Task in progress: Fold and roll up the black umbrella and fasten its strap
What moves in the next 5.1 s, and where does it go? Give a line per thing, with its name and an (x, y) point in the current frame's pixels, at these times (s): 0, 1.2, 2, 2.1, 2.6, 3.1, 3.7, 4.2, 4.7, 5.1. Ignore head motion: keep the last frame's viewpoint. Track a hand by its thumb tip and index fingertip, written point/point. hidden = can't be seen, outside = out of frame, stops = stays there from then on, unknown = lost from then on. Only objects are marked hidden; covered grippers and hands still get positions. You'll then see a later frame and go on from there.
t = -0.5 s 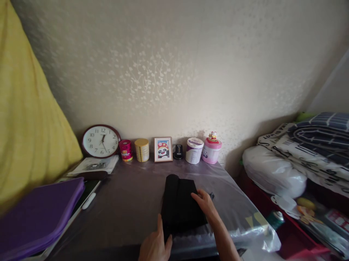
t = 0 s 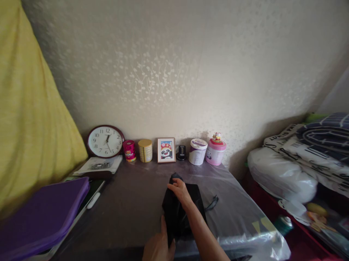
left hand: (170, 239)/(162, 216) (168, 232)/(175, 211) (165, 230)/(173, 211) (163, 235)/(172, 211) (164, 238)/(172, 210) (165, 238)/(170, 210) (168, 238)/(170, 214) (167, 236)/(168, 213) (168, 237)/(171, 210) (169, 237)/(168, 212)
right hand: (167, 184)/(169, 181) (170, 193)/(167, 192) (168, 192)/(165, 194) (172, 185)/(168, 184) (204, 196)/(202, 194) (197, 202)/(197, 198) (174, 184)/(175, 181) (166, 189)/(168, 185) (166, 192)/(162, 191) (170, 196)/(166, 192)

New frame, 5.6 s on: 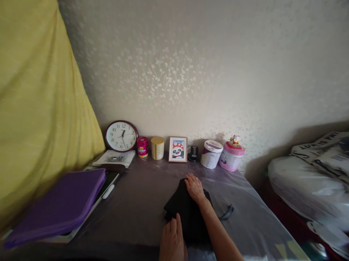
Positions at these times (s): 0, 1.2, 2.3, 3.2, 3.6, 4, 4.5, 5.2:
right hand: (187, 180)/(185, 176) (212, 205)/(209, 204) (186, 186)/(186, 182) (175, 193)/(172, 191) (176, 203)/(171, 201) (181, 183)/(177, 182) (183, 190)/(180, 185) (205, 198)/(202, 199)

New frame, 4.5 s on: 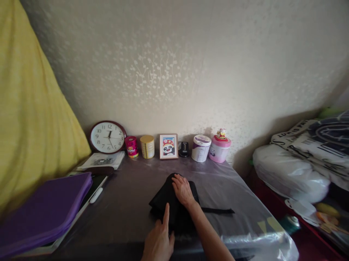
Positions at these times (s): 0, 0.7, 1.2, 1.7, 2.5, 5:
black folding umbrella: (175, 203) (177, 203) (176, 204) (174, 203) (173, 206) (188, 203)
left hand: (170, 231)/(167, 205) (169, 231)/(166, 205) (170, 230)/(165, 205) (168, 230)/(164, 207) (166, 230)/(160, 210) (171, 229)/(162, 196)
right hand: (174, 185)/(171, 181) (196, 190)/(193, 191) (192, 186)/(189, 186) (172, 182)/(173, 178) (165, 191)/(163, 188) unknown

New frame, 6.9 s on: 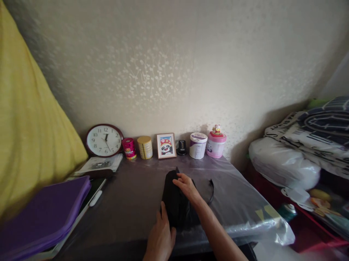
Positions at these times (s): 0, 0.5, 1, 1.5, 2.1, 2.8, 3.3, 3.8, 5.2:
left hand: (168, 227)/(163, 203) (167, 226)/(165, 216) (173, 219)/(174, 203) (172, 217)/(173, 203) (170, 216)/(170, 201) (171, 217)/(169, 202) (168, 218)/(169, 203) (167, 217)/(168, 209) (170, 218)/(162, 206)
right hand: (174, 180)/(174, 176) (162, 187)/(164, 181) (161, 189)/(157, 190) (163, 191)/(159, 193) (182, 173)/(180, 170) (193, 190)/(192, 188) (175, 183)/(175, 179) (163, 187)/(166, 180) (166, 177)/(162, 177)

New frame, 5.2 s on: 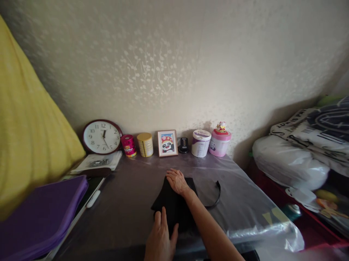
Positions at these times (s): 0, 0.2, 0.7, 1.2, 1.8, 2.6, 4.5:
black folding umbrella: (174, 202) (174, 201) (176, 200) (176, 200) (173, 200) (173, 202) (173, 210)
right hand: (168, 177)/(164, 176) (173, 173)/(170, 171) (198, 186)/(194, 186) unknown

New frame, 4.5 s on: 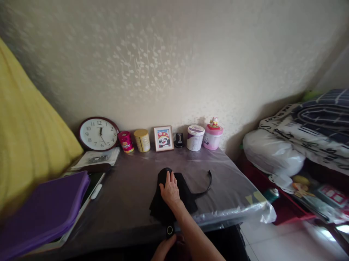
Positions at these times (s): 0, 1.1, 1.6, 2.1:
right hand: (162, 185)/(167, 172) (166, 183)/(176, 174) (164, 187)/(176, 176) (166, 185)/(178, 175)

